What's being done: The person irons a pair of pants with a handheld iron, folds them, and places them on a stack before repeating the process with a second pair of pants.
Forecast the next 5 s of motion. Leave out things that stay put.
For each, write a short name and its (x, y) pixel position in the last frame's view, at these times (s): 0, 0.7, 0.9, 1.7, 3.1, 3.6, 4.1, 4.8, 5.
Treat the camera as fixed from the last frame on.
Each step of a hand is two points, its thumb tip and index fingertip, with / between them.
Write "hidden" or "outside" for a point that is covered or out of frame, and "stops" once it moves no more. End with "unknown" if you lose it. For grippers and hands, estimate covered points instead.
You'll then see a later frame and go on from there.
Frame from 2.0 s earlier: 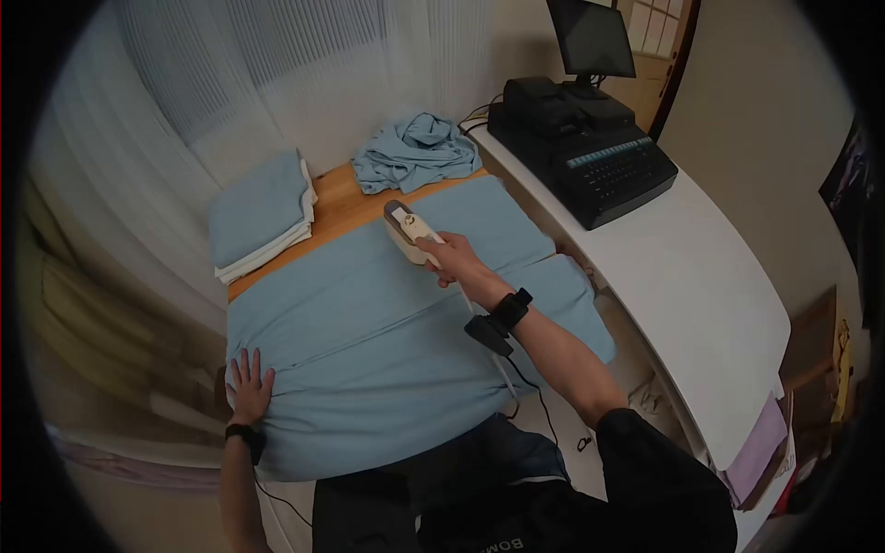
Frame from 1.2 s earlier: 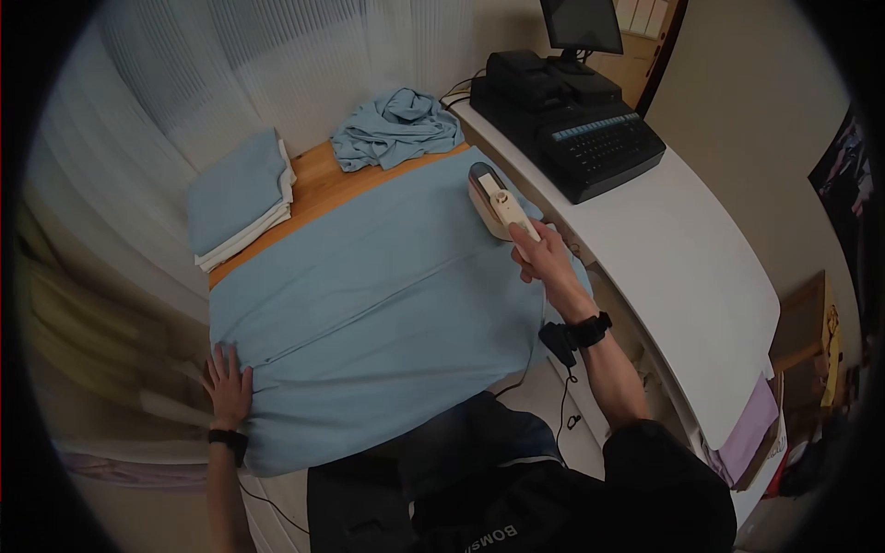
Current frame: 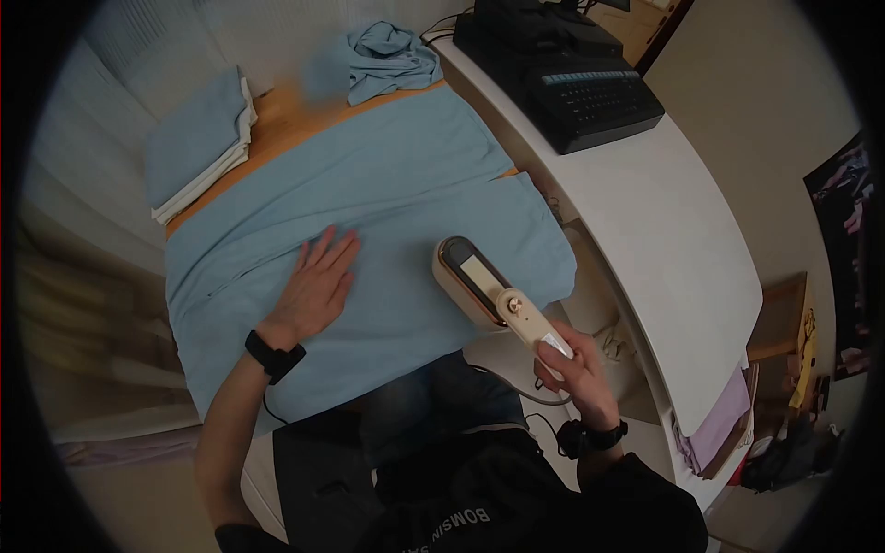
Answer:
cream handheld iron: (484, 290) (550, 255) (504, 266) (498, 255) (634, 215) (707, 268) stops
light blue pants: (366, 252) (358, 239) (354, 248) (354, 248) (354, 248) (354, 248) (337, 254) (356, 273) (326, 262)
left hand: (343, 273)/(346, 237) (372, 241)/(368, 209) (350, 335)/(335, 290) (250, 389)/(225, 370) (249, 389)/(223, 372) (250, 391)/(221, 372) (147, 294)/(152, 288) (159, 286)/(164, 278) (115, 274)/(116, 271)
right hand: (538, 342)/(523, 324) (577, 302)/(566, 294) (533, 331)/(527, 303) (527, 303)/(516, 294) (678, 264)/(667, 275) (730, 307)/(722, 293) (478, 150)/(463, 135) (415, 80)/(408, 80) (444, 41)/(438, 41)

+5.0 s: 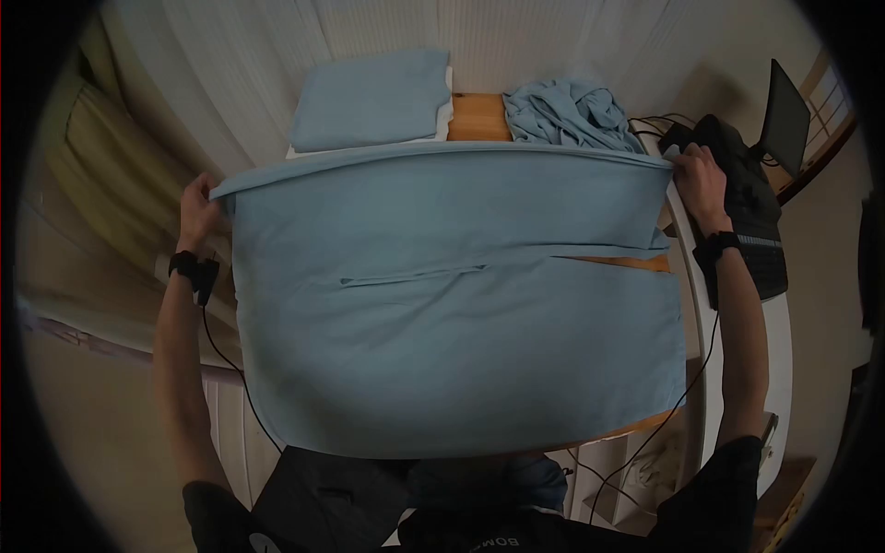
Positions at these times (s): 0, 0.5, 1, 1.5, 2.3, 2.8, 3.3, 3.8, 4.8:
light blue pants: (454, 297) (461, 343) (454, 353) (481, 346) (490, 346) (495, 342) (492, 337) (486, 341) (450, 209)
left hand: (215, 196)/(217, 193) (230, 371)/(226, 345) (230, 403)/(231, 385) (272, 415)/(291, 403) (211, 373)/(230, 367) (220, 378)/(232, 369) (223, 377)/(235, 369) (231, 377)/(243, 368) (86, 251)/(96, 240)
right hand: (683, 165)/(677, 161) (685, 394)/(678, 385) (690, 414)/(689, 400) (685, 416)/(686, 404) (694, 390)/(696, 386) (722, 352)/(722, 354) (685, 393)/(685, 397) (665, 409)/(677, 410) (784, 204)/(782, 204)

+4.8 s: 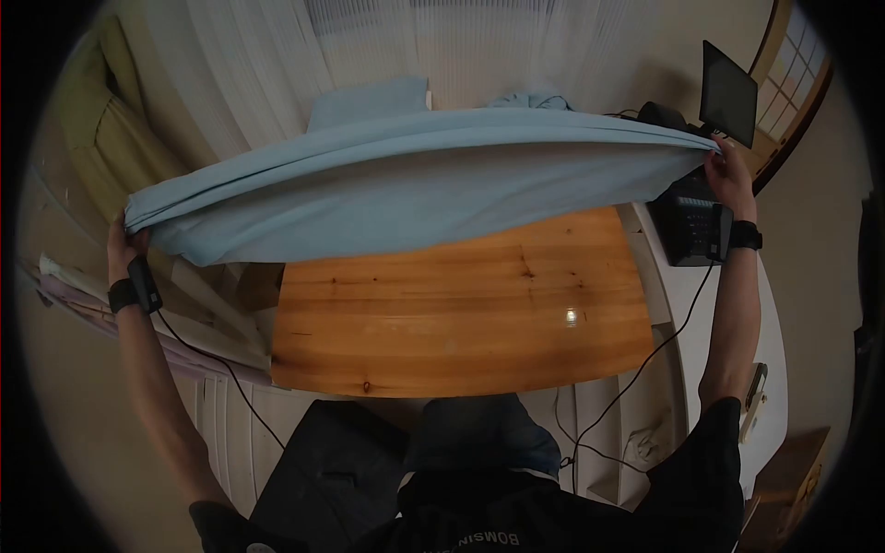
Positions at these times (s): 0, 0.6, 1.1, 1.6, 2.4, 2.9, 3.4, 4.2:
light blue pants: (429, 180) (457, 267) (452, 273) (446, 272) (497, 274) (513, 267) (509, 269) (496, 265)
left hand: (122, 210)/(132, 203) (221, 319)/(233, 319) (235, 334)/(243, 331) (171, 280)/(195, 284) (408, 319)/(392, 301) (360, 282)/(351, 282) (416, 280)/(402, 252) (318, 179)/(329, 168)
right hand: (712, 139)/(711, 141) (658, 278)/(667, 289) (674, 283)/(680, 288) (659, 296)/(665, 302) (662, 296)/(667, 304) (663, 296)/(667, 305) (663, 296)/(668, 303) (472, 287)/(485, 261)

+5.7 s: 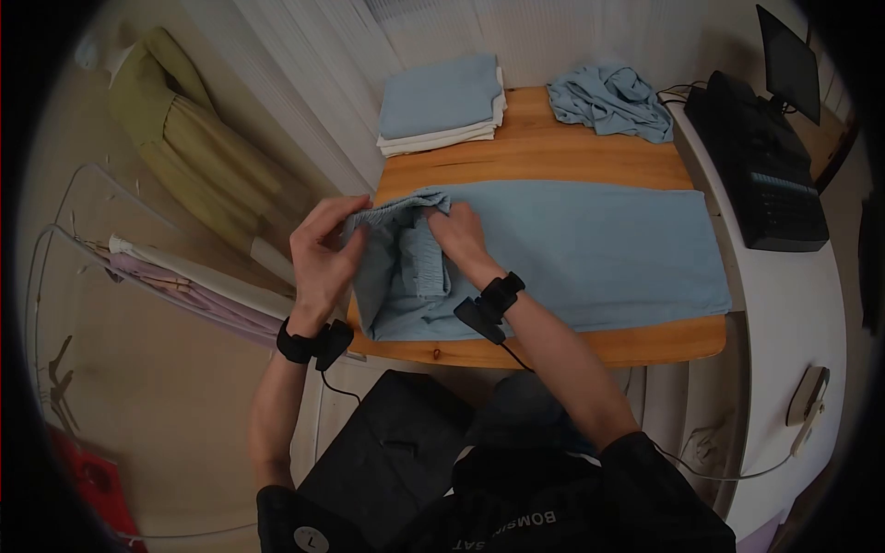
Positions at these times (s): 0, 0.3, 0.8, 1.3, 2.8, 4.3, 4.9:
light blue pants: (536, 257) (542, 257) (533, 259) (530, 255) (556, 258) (552, 261) (586, 263)
left hand: (360, 230)/(369, 198) (422, 259)/(421, 234) (485, 278)/(463, 241) (426, 295)/(430, 263) (398, 323)/(410, 299) (368, 331)/(381, 299) (508, 321)/(507, 287)
right hand: (427, 210)/(442, 228) (450, 198)/(443, 216) (480, 203)/(474, 227) (453, 222)/(451, 223) (508, 258)/(521, 259) (518, 304)/(532, 288) (708, 322)/(718, 317)

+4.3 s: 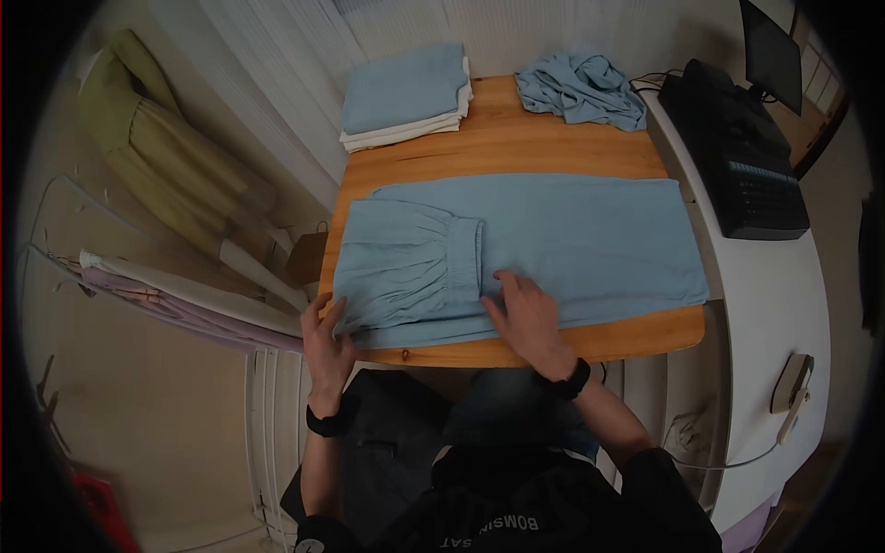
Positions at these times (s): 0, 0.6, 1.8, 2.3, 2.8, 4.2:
light blue pants: (520, 256) (553, 258) (514, 265) (511, 266) (465, 258) (456, 262)
left hand: (334, 336)/(345, 302) (477, 319)/(475, 284) (512, 343)/(516, 312) (510, 342)/(514, 312) (473, 296)/(481, 283) (329, 312)/(312, 308)
right hand: (486, 302)/(500, 284) (686, 314)/(696, 308) (690, 284)/(697, 289) (688, 295)/(694, 311) (514, 302)/(506, 289) (568, 348)/(571, 326)

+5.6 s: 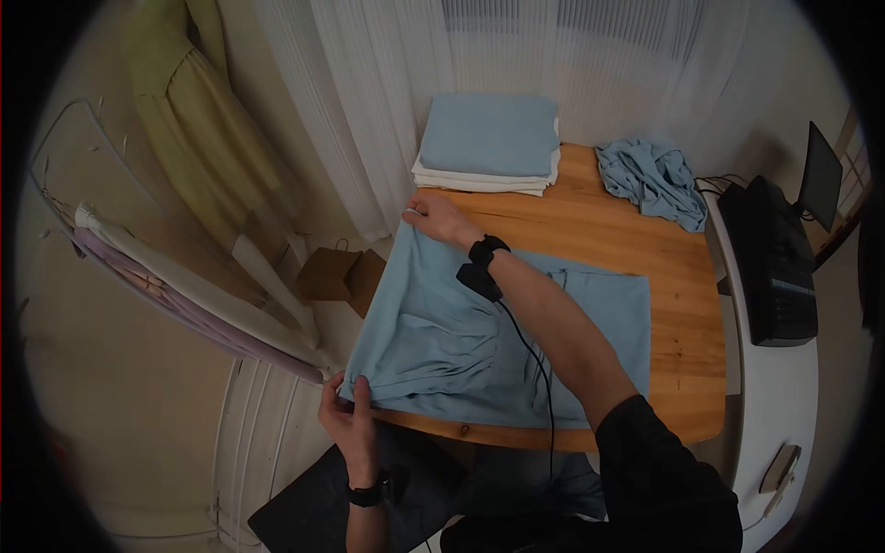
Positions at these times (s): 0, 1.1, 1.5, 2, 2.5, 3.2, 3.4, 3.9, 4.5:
light blue pants: (491, 339) (598, 345) (596, 343) (583, 340) (583, 340) (583, 340) (592, 341) (564, 336) (540, 411)
left hand: (363, 380)/(355, 375) (652, 419)/(665, 407) (607, 385)/(593, 347) (590, 401)/(582, 357) (599, 407)/(595, 366) (611, 425)/(614, 386) (611, 425)/(604, 388) (580, 292)/(562, 263) (487, 447)/(472, 433)
right hand: (404, 216)/(412, 213) (635, 289)/(639, 289) (639, 304)/(650, 294) (546, 314)/(546, 273) (585, 311)/(588, 269) unknown

